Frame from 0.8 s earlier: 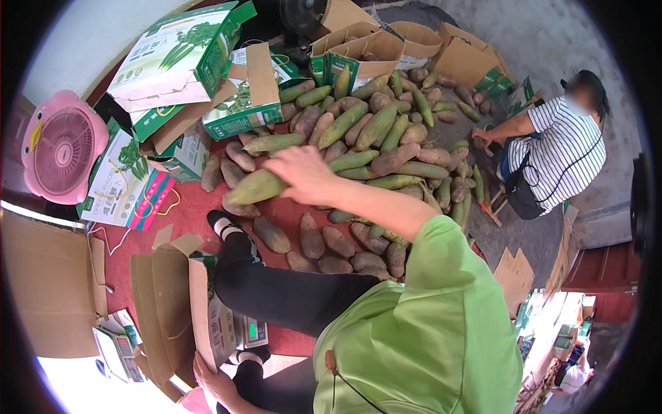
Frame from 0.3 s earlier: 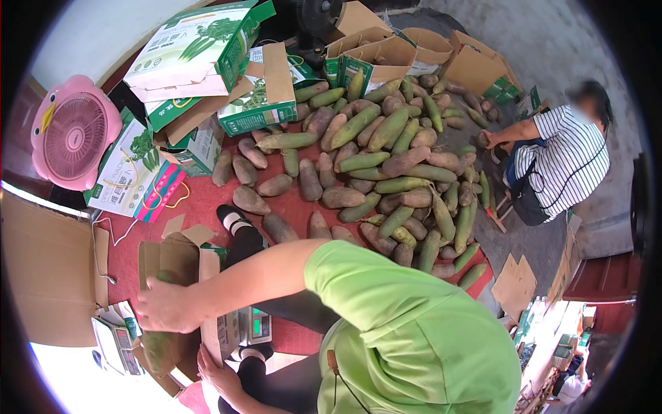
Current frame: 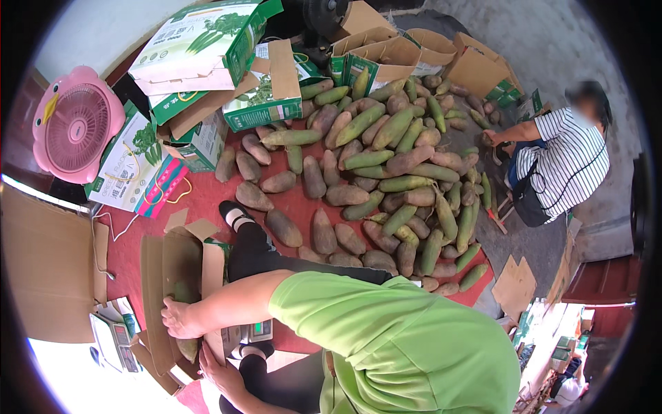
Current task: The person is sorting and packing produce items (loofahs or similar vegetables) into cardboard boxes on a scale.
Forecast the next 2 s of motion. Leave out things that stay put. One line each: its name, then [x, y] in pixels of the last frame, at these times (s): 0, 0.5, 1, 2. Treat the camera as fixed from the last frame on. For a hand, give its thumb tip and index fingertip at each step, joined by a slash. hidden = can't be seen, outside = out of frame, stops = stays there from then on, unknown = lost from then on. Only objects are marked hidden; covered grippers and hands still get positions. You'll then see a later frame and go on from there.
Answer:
long brownish radish: [410, 160] [410, 160] [410, 160] [410, 174]
right hand: [187, 331]/[177, 328] [189, 300]/[181, 290] [385, 158]/[390, 145] [422, 186]/[422, 170]

